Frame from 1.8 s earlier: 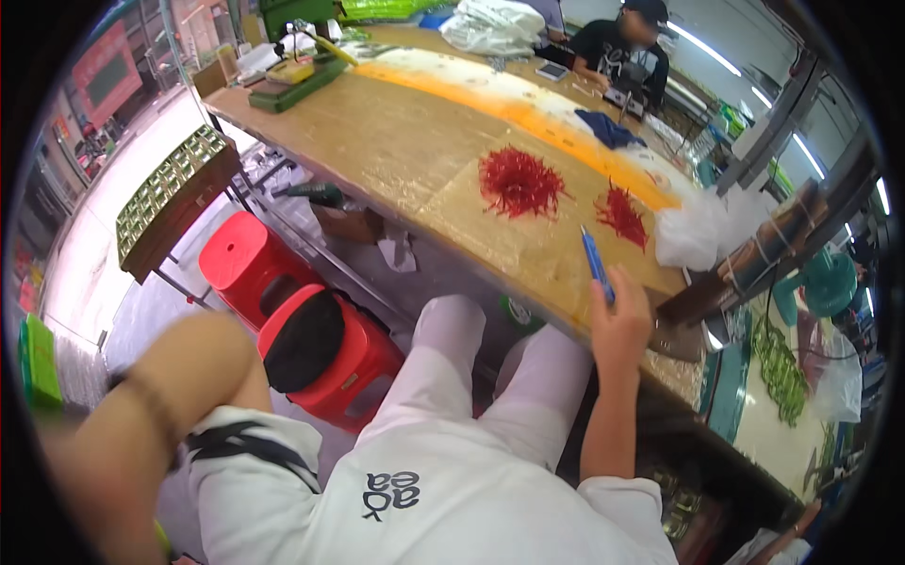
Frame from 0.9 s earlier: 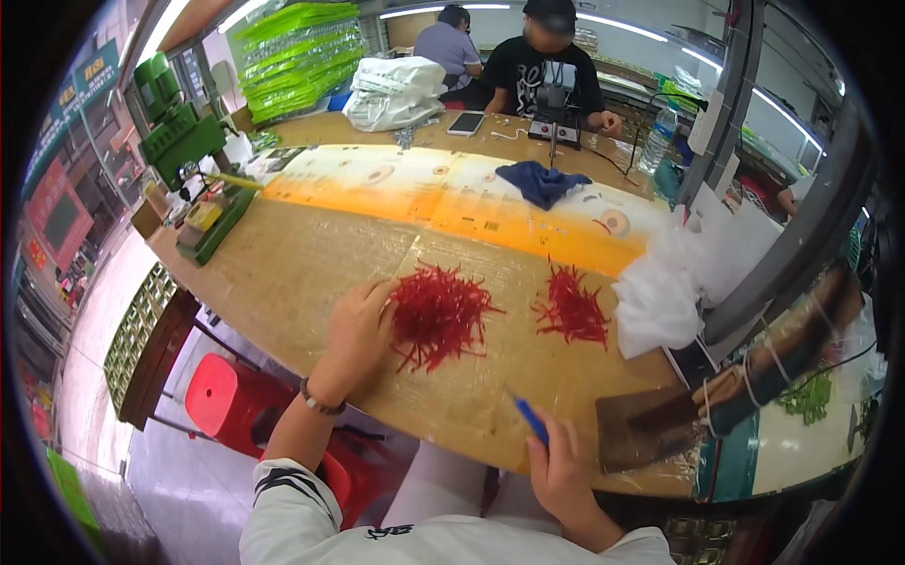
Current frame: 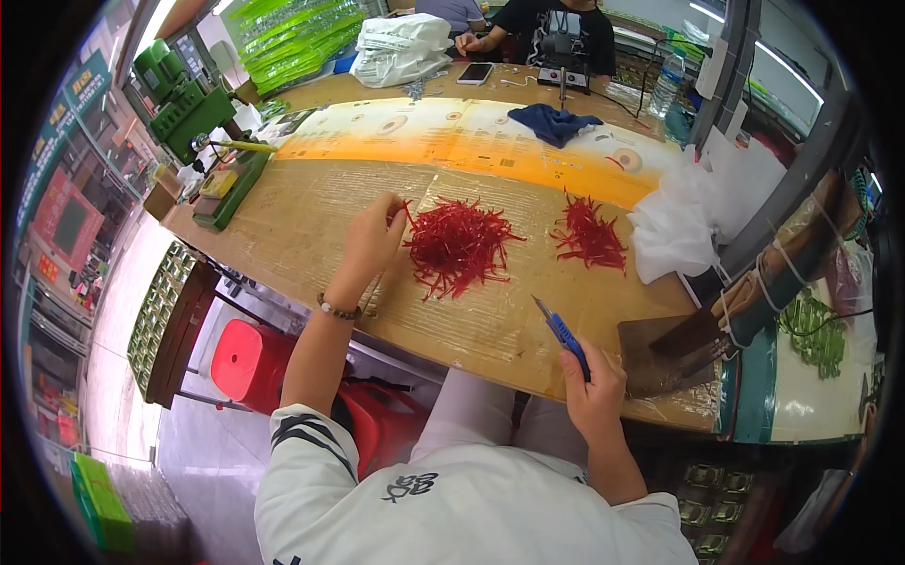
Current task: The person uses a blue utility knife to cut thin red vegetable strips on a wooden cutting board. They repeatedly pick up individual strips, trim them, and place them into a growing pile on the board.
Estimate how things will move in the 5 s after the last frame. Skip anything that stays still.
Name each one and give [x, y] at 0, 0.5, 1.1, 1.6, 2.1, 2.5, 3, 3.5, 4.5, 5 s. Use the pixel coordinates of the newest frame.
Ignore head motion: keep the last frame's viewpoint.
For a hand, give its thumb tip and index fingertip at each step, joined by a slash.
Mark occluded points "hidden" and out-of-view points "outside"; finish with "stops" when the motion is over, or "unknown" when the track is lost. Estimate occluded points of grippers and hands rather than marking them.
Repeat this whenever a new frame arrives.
blue utility knife: [563, 335] [559, 345] [569, 353] [563, 363] [563, 343] [529, 338] [568, 333] [547, 355] [550, 342] [519, 340]
thin red strip: [407, 213] [415, 211] [532, 358] [522, 359] [507, 298] [515, 310] [519, 312] [526, 352] [525, 340] [511, 314]
left hand: [404, 211]/[400, 209] [410, 216]/[410, 210] [519, 365]/[528, 350] [508, 364]/[515, 352] [505, 313]/[515, 307] [503, 319]/[513, 311] [508, 326]/[516, 317] [520, 357]/[527, 347] [510, 348]/[511, 353] [494, 325]/[500, 340]
right hand: [563, 354]/[571, 338] [559, 362]/[567, 345] [537, 359]/[536, 358] [534, 362]/[535, 362] [547, 358]/[559, 331] [534, 367]/[535, 332] [553, 346]/[565, 318] [528, 356]/[534, 348] [535, 354]/[544, 327] [526, 368]/[519, 337]

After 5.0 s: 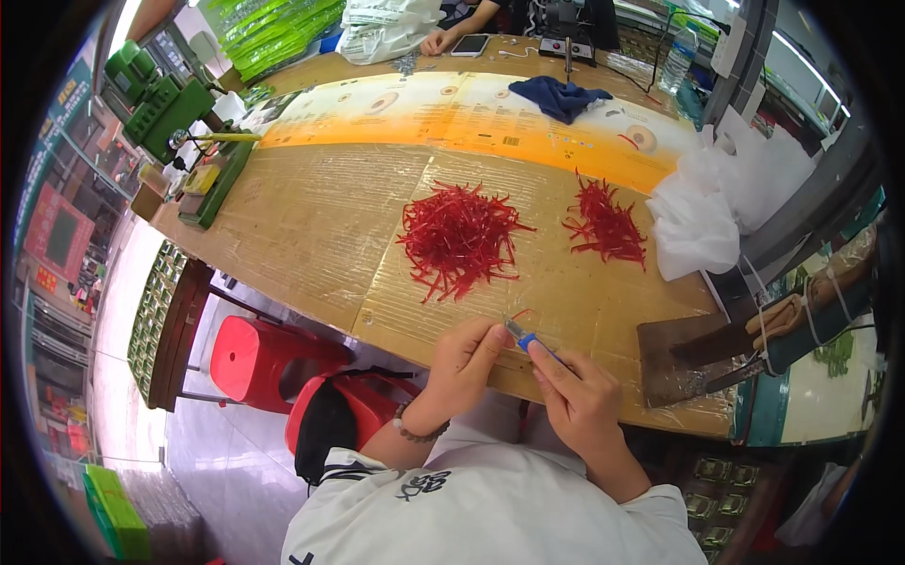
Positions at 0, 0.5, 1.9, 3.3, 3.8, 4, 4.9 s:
blue utility knife: [530, 345] [556, 342] [575, 356] [586, 336] [611, 345] [569, 348] [560, 343]
thin red strip: hidden hidden hidden [535, 354] [546, 350] [522, 318] [512, 309]
left hand: [502, 328]/[508, 342] [495, 326]/[503, 342] [439, 184]/[437, 178] [511, 369]/[526, 351] [527, 357]/[528, 357] [507, 334]/[499, 348] [496, 328]/[498, 332]
right hand: [538, 374]/[530, 343] [553, 372]/[562, 336] [566, 377]/[578, 340] [545, 349]/[547, 333] [562, 343]/[572, 329] [560, 371]/[570, 342] [562, 370]/[570, 342]

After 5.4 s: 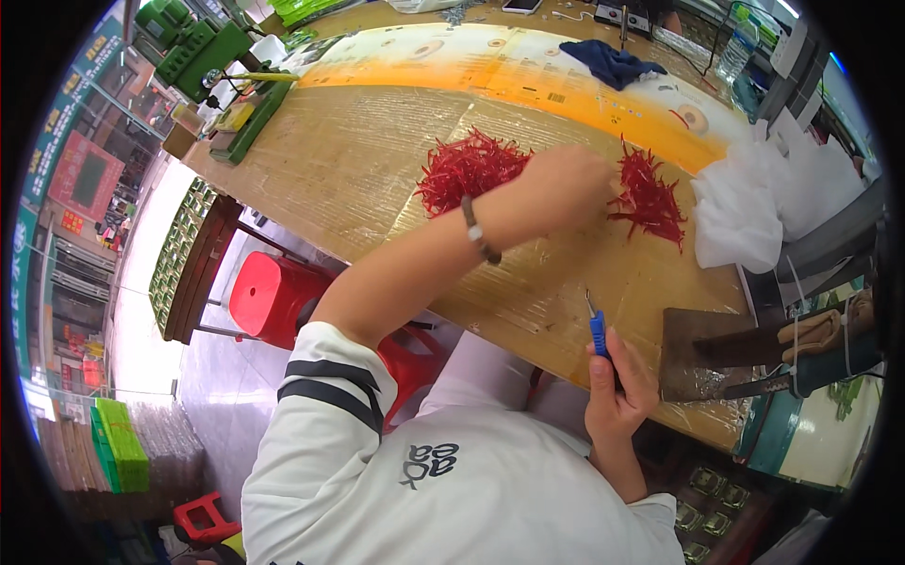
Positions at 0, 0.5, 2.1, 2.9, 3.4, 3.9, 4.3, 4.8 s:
blue utility knife: [598, 332] [588, 332] [584, 328] [583, 352] [591, 339] [593, 343] [594, 345] [559, 328]
left hand: [598, 190]/[596, 180] [535, 153]/[533, 149] [533, 331]/[550, 317] [541, 349]/[554, 338] [626, 199]/[619, 183] [544, 181]/[539, 177] [519, 176]/[519, 166] [517, 296]/[520, 284]
right hand: [587, 359]/[601, 332] [580, 357]/[592, 329] [561, 333]/[567, 328] [554, 354]/[564, 346] [559, 362]/[588, 324] [559, 360]/[587, 327] [563, 356]/[589, 329] [561, 363]/[572, 323]

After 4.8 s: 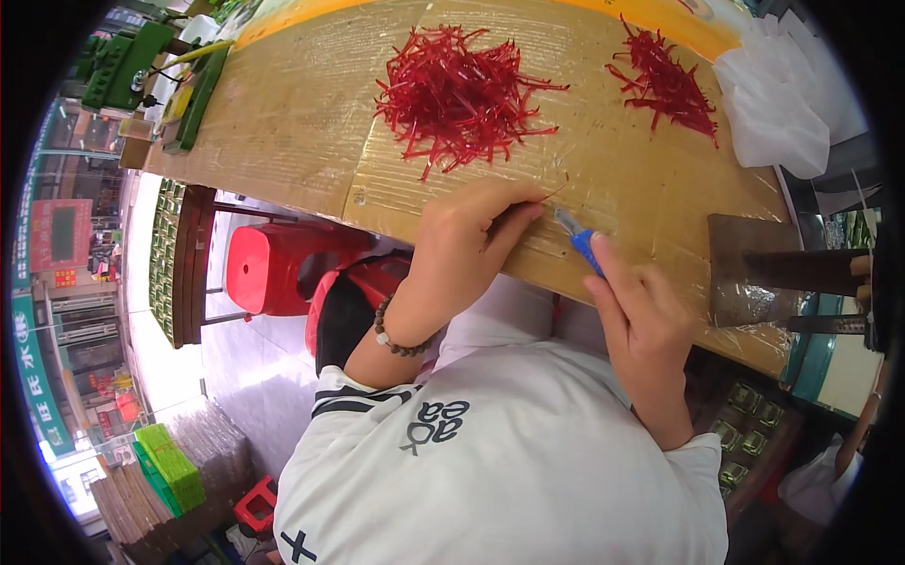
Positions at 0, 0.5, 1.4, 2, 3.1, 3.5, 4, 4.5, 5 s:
blue utility knife: [585, 246] [576, 243] [597, 265] [590, 259] [589, 236] [590, 225] [576, 232] [579, 244] [597, 267]
thin red strip: [556, 191] [554, 195] [594, 144] hidden hidden hidden hidden hidden hidden
thin red strip: hidden hidden hidden hidden [572, 181] [553, 194] [559, 187] [548, 183] [547, 58]
left hand: [527, 211]/[528, 196] [527, 205]/[525, 195] [567, 153]/[572, 127] [507, 77]/[502, 72] [545, 206]/[543, 196] [535, 208]/[535, 199] [532, 200]/[533, 190] [529, 190]/[531, 179] [546, 92]/[537, 65]
right hand: [592, 287]/[602, 239] [583, 282]/[586, 235] [592, 296]/[608, 252] [587, 295]/[603, 251] [590, 278]/[598, 231] [596, 267]/[598, 223] [582, 273]/[587, 224] [592, 279]/[595, 237] [590, 300]/[608, 254]

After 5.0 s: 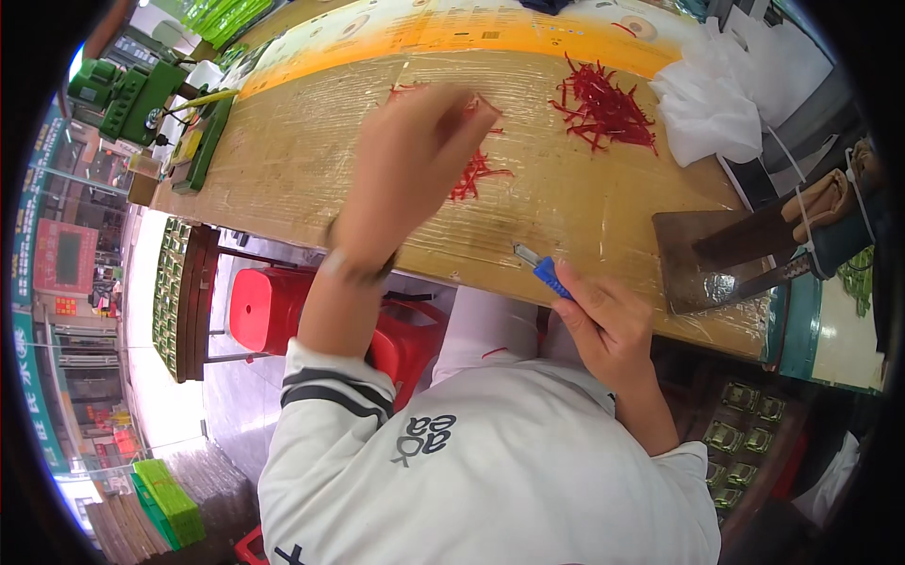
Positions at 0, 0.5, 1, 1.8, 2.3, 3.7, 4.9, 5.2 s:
blue utility knife: [549, 274] [537, 279] [569, 260] [552, 257] [542, 260] [545, 270] [538, 262] [536, 269]
thin red strip: [495, 352] [495, 356] [507, 255] [518, 206] [516, 210] hidden hidden hidden
thin red strip: [486, 104] [486, 104] [486, 104] [486, 104] [486, 104] [494, 110] [508, 236] [507, 231]
left hand: [489, 133]/[481, 111] [479, 374]/[494, 357] [479, 265]/[476, 252] [494, 221]/[496, 215] [495, 228]/[496, 222] [467, 100]/[471, 99] [486, 253]/[487, 247] [493, 249]/[487, 247]
right hand: [549, 305]/[555, 259] [547, 308]/[548, 268] [563, 286]/[570, 245] [554, 290]/[557, 246] [549, 294]/[546, 248] [548, 301]/[551, 258] [552, 297]/[543, 252] [551, 301]/[540, 256]

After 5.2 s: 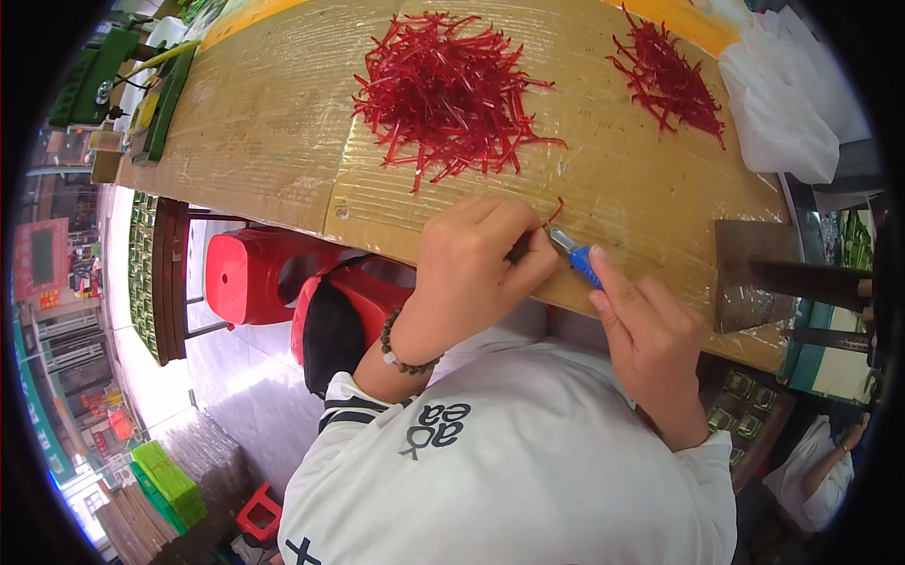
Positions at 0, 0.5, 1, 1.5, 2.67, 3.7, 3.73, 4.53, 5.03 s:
blue utility knife: [584, 263] [628, 256] [631, 274] [640, 240] [588, 233] [592, 250] [593, 252] [602, 266] [630, 215]
thin red strip: [554, 213] [557, 238] [584, 285] [584, 238] [528, 209] hidden hidden hidden hidden
thin red strip: hidden hidden hidden hidden hidden hidden hidden [385, 35] [566, 221]
left hand: [533, 233]/[528, 231] [535, 259]/[530, 251] [574, 291]/[563, 283] [557, 249]/[564, 241] [516, 225]/[506, 241] [439, 37]/[441, 39] [439, 37]/[440, 39] [382, 64]/[388, 49] [532, 215]/[532, 192]
right hand: [595, 300]/[594, 251] [603, 273]/[617, 229] [590, 283]/[588, 286] [617, 264]/[617, 236] [582, 272]/[599, 226] [585, 288]/[606, 236] [586, 289]/[607, 237] [590, 293]/[619, 236] [592, 242]/[604, 200]

